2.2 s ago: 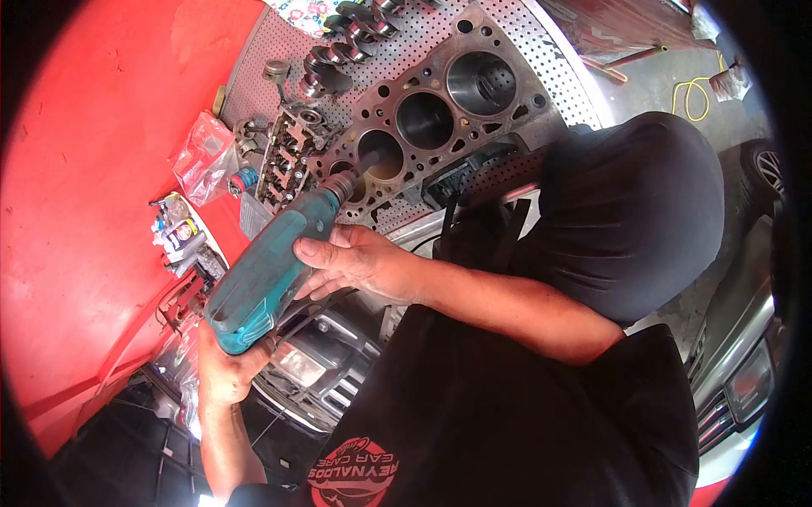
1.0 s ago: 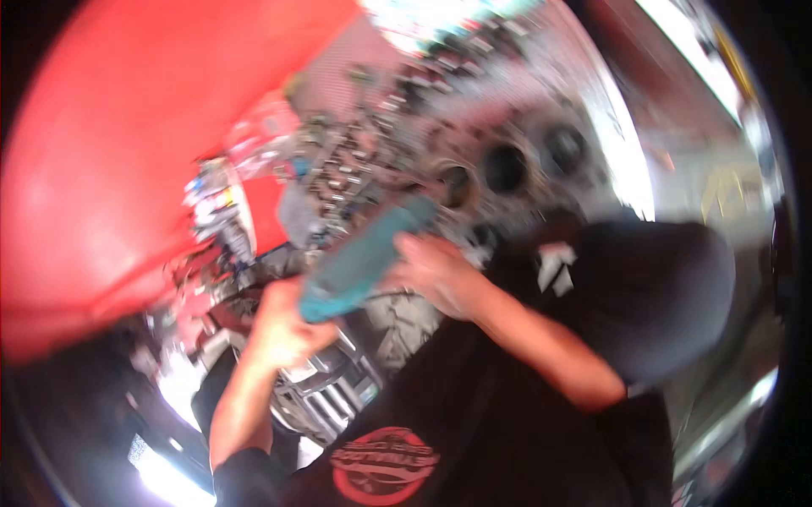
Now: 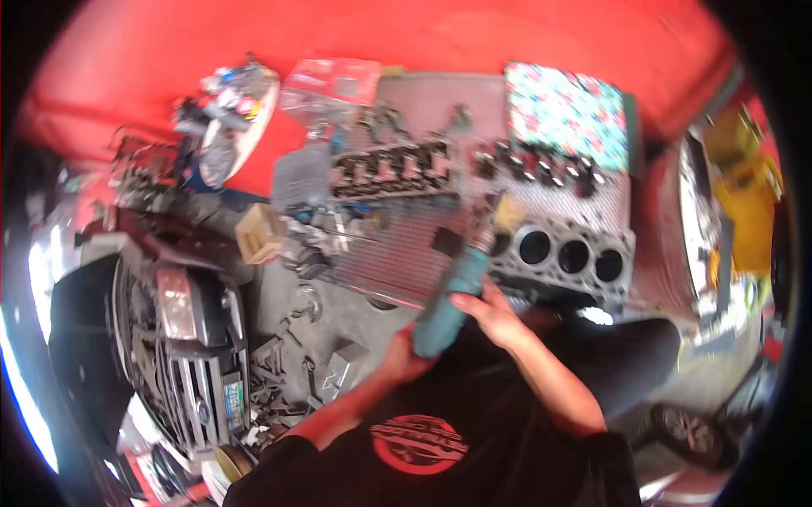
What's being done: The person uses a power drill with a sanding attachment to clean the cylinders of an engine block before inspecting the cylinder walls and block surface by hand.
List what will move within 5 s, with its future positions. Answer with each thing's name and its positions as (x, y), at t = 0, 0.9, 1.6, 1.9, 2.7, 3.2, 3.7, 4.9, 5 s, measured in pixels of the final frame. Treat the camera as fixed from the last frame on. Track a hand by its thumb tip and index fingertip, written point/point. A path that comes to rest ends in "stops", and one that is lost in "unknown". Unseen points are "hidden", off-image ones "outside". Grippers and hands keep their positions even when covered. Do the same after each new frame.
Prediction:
teal power drill with sanding attachment: (453, 297) (442, 301) (439, 303) (442, 301) (470, 282) (513, 250) (520, 246) (529, 235) (526, 237)
left hand: (439, 352)/(435, 326) (429, 346)/(430, 332) (424, 347)/(425, 332) (424, 345)/(424, 332) (431, 319)/(436, 300) (467, 279)/(471, 270) (477, 266)/(479, 261) (490, 257)/(492, 253) (488, 259)/(490, 255)
right hand: (451, 298)/(453, 272) (435, 304)/(448, 275) (434, 305)/(447, 281) (438, 304)/(450, 281) (506, 274)/(469, 265) (554, 252)/(508, 236) (559, 252)/(515, 236) (565, 240)/(521, 227) (563, 242)/(517, 229)

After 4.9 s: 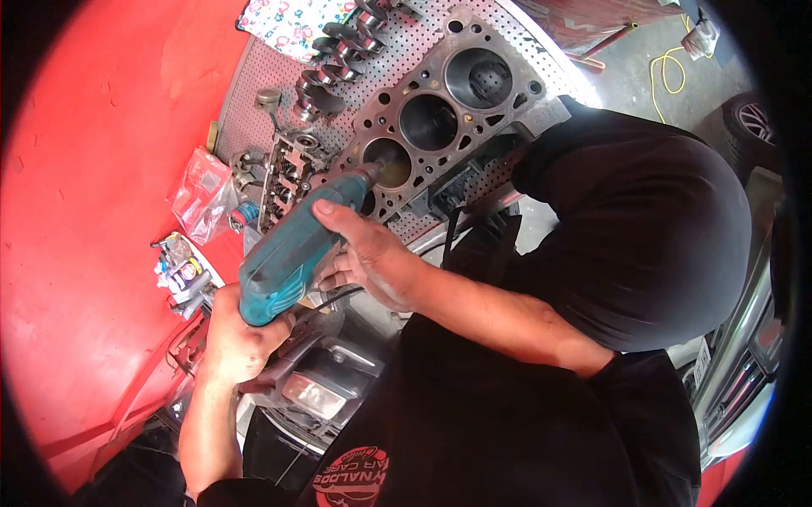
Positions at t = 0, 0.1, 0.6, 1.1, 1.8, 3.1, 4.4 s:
teal power drill with sanding attachment: (298, 241) (302, 241) (298, 242) (283, 256) (288, 254) (299, 244) (333, 211)
left hand: (285, 317)/(287, 306) (289, 315)/(292, 303) (285, 314)/(287, 299) (270, 328)/(275, 300) (281, 324)/(282, 298) (287, 323)/(291, 304) (320, 283)/(320, 276)
right hand: (324, 199)/(297, 230) (329, 199)/(301, 231) (323, 199)/(297, 229) (309, 215)/(283, 257) (312, 213)/(289, 256) (326, 204)/(297, 239) (366, 175)/(325, 218)

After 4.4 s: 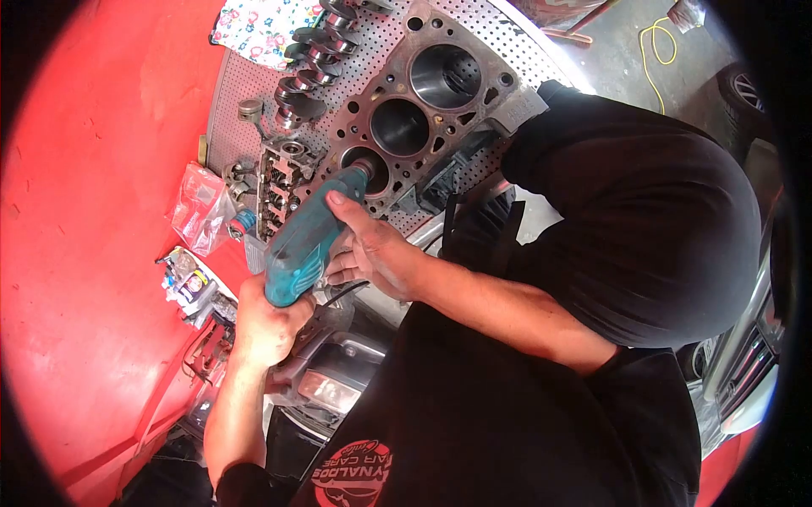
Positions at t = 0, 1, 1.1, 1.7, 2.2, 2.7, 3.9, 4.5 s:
teal power drill with sanding attachment: (312, 228) (334, 193) (335, 194) (281, 271) (268, 292) (286, 266) (304, 246) (326, 212)
left hand: (307, 298)/(308, 291) (334, 250)/(339, 240) (330, 255)/(335, 244) (277, 336)/(278, 311) (264, 375)/(257, 328) (285, 334)/(285, 321) (301, 315)/(302, 305) (322, 275)/(326, 262)
right hand: (337, 194)/(307, 234) (356, 173)/(314, 200) (356, 174)/(316, 201) (303, 237)/(283, 261) (285, 268)/(275, 294) (305, 231)/(287, 254) (324, 212)/(300, 249) (344, 189)/(306, 221)

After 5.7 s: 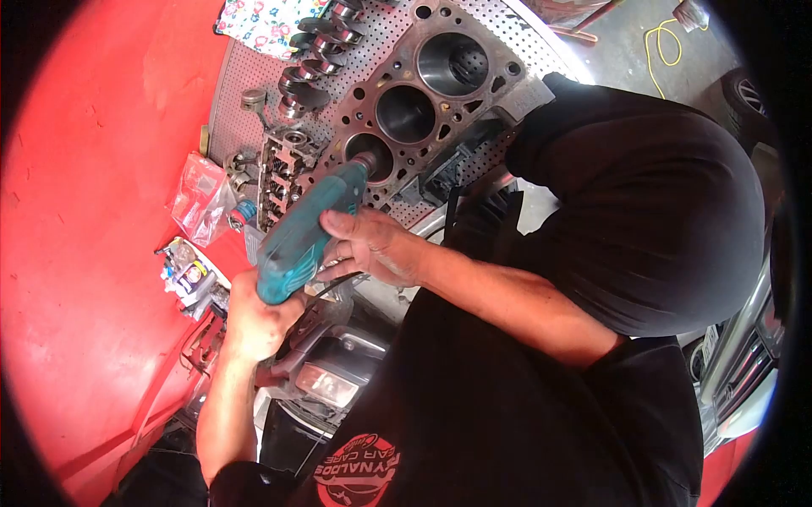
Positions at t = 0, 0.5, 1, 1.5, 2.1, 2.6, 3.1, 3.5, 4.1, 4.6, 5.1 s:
teal power drill with sanding attachment: (307, 227) (280, 269) (280, 260) (291, 241) (303, 235) (324, 198) (336, 181) (337, 179) (285, 261) (299, 242) (275, 269)
left hand: (296, 296)/(299, 284) (275, 349)/(271, 299) (276, 330)/(277, 307) (286, 312)/(287, 304) (296, 305)/(297, 296) (316, 264)/(321, 255) (326, 247)/(330, 236) (331, 240)/(334, 228) (284, 329)/(286, 317) (297, 312)/(298, 302) (276, 341)/(277, 311)
right hand: (329, 210)/(301, 222) (293, 264)/(276, 272) (298, 247)/(278, 266) (307, 228)/(287, 253) (324, 218)/(296, 240) (348, 179)/(312, 208) (362, 162)/(323, 202) (363, 160)/(327, 201) (307, 250)/(288, 261) (321, 225)/(298, 244) (294, 259)/(275, 270)

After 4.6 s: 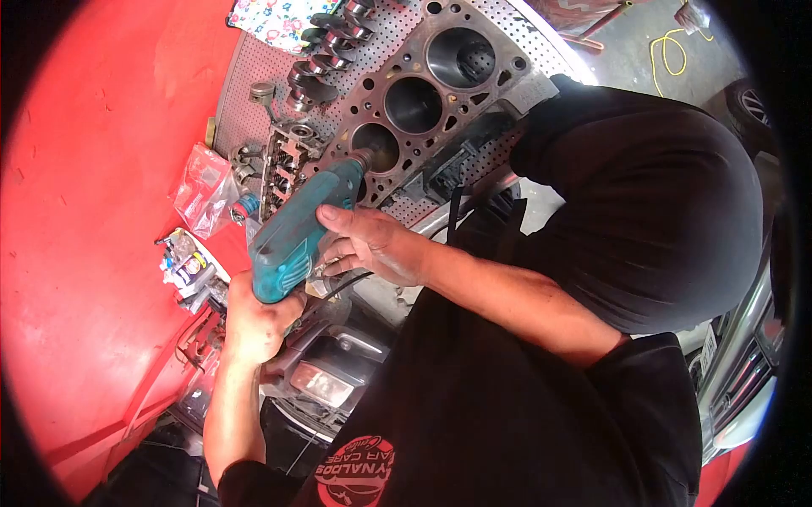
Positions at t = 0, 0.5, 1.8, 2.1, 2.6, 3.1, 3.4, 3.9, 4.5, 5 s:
teal power drill with sanding attachment: (302, 224) (277, 247) (319, 199) (336, 180) (345, 166) (334, 184) (293, 231) (282, 311) (320, 350) (343, 356)
left hand: (296, 296)/(297, 286) (273, 322)/(276, 292) (312, 268)/(317, 255) (327, 242)/(329, 237) (336, 223)/(338, 217) (320, 248)/(322, 242) (281, 302)/(283, 292) (306, 374)/(299, 353) (343, 393)/(356, 333) (339, 370)/(348, 325)
right hand: (326, 205)/(301, 227) (298, 234)/(276, 251) (343, 178)/(309, 205) (367, 155)/(321, 196) (378, 141)/(330, 185) (363, 160)/(330, 186) (317, 212)/(295, 222) (269, 317)/(272, 287) (300, 380)/(302, 334) (349, 374)/(332, 333)

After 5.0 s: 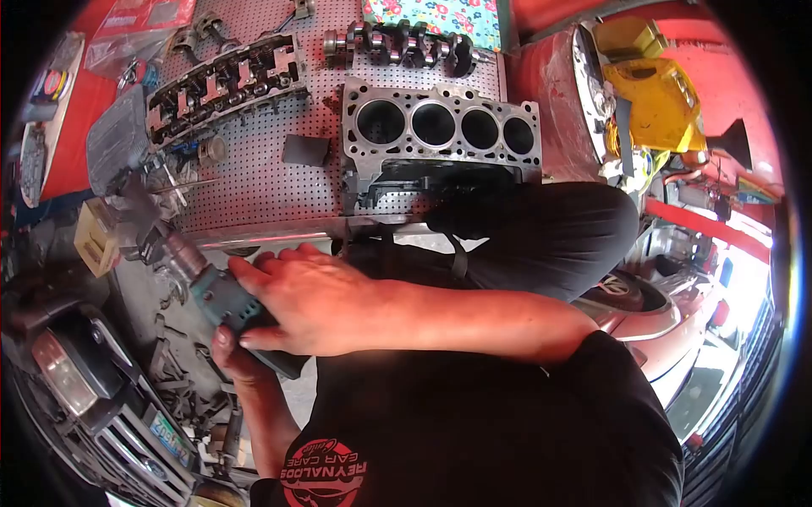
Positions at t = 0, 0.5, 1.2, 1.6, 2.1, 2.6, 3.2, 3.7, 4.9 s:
teal power drill with sanding attachment: (235, 308) (232, 328) (241, 312) (242, 316) (246, 313) (243, 311) (246, 305) (325, 194) (514, 183)
left hand: (219, 331)/(237, 270) (197, 343)/(218, 283) (206, 321)/(233, 264) (208, 326)/(234, 272) (216, 321)/(240, 267) (214, 319)/(237, 267) (215, 310)/(243, 261) (295, 232)/(296, 170) (392, 116)/(412, 122)
right hand: (258, 338)/(248, 260) (475, 144)/(446, 130) (420, 106)/(416, 103) (452, 105)/(427, 104) (468, 92)/(434, 92) (461, 96)/(423, 97) (404, 131)/(413, 114) (360, 298)/(359, 163) (517, 262)/(487, 153)

